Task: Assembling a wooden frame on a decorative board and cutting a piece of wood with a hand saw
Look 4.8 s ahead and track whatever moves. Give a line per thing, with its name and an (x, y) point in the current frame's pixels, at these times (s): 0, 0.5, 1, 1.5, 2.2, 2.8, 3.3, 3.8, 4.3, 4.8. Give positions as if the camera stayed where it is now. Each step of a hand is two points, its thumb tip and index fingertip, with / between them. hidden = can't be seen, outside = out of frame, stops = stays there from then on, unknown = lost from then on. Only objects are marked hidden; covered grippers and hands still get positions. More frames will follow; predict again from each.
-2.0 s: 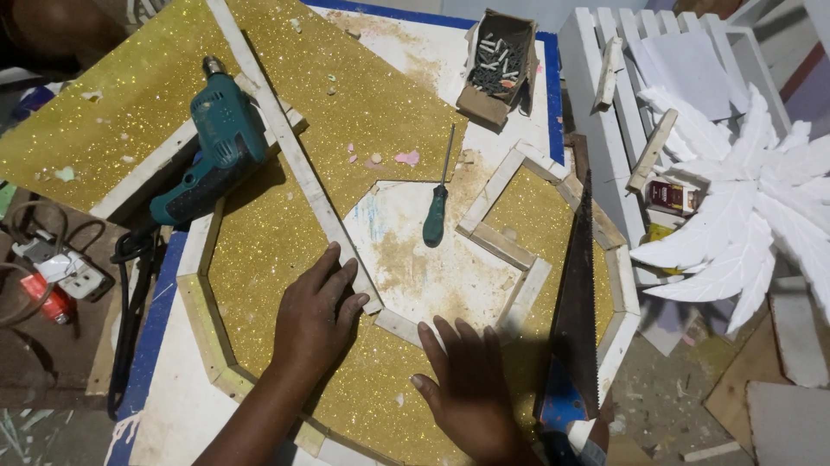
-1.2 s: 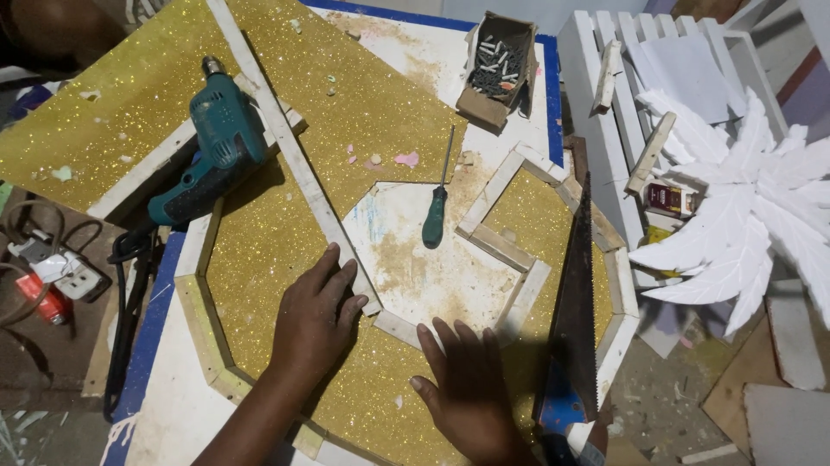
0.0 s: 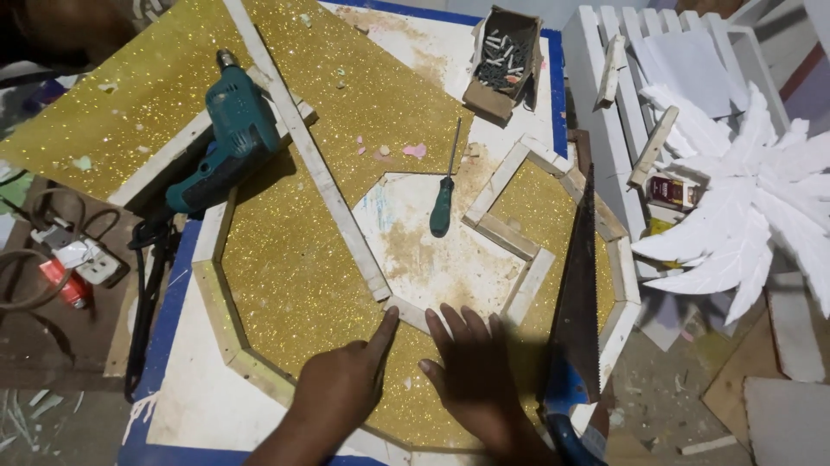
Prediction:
left hand: (378, 364)/(395, 309) (381, 373)/(393, 310) (387, 367)/(389, 314) (381, 349)/(368, 343) (366, 320)/(372, 323) (368, 324)/(372, 314) (367, 316)/(369, 326) (378, 339)/(396, 305) (373, 331)/(379, 326) (364, 330)/(369, 325)

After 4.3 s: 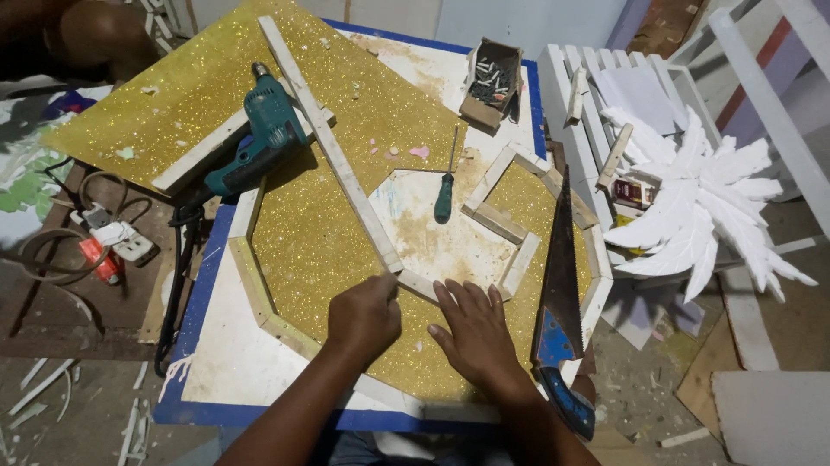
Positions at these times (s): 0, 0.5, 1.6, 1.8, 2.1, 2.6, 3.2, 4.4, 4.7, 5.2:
short wooden piece: (420, 285) (420, 285) (420, 285) (420, 285) (420, 285) (420, 285) (420, 285) (440, 297) (435, 291) (433, 291)
left hand: (391, 296)/(395, 292) (383, 295)/(387, 291) (386, 298)/(385, 294) (386, 298)/(386, 296) (385, 296)/(387, 286) (384, 295)/(387, 283) (384, 296)/(386, 284) (410, 315)/(426, 292) (408, 317)/(425, 291) (429, 306)/(419, 300)
right hand: (431, 325)/(436, 284) (431, 326)/(436, 284) (431, 326)/(437, 285) (431, 325)/(437, 285) (431, 326)/(436, 284) (431, 326)/(437, 284) (431, 326)/(437, 284) (457, 326)/(464, 295) (438, 310)/(449, 287) (435, 307)/(441, 288)

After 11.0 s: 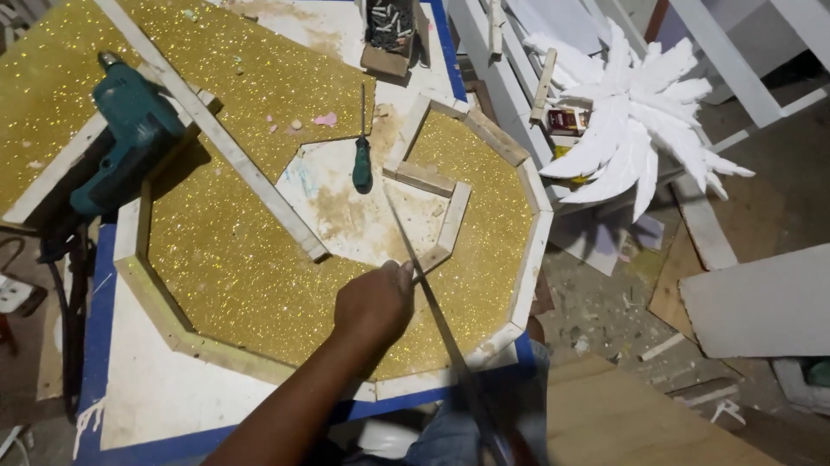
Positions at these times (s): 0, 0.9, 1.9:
left hand: (411, 263)/(397, 276) (406, 261)/(401, 294) (410, 259)/(397, 279)

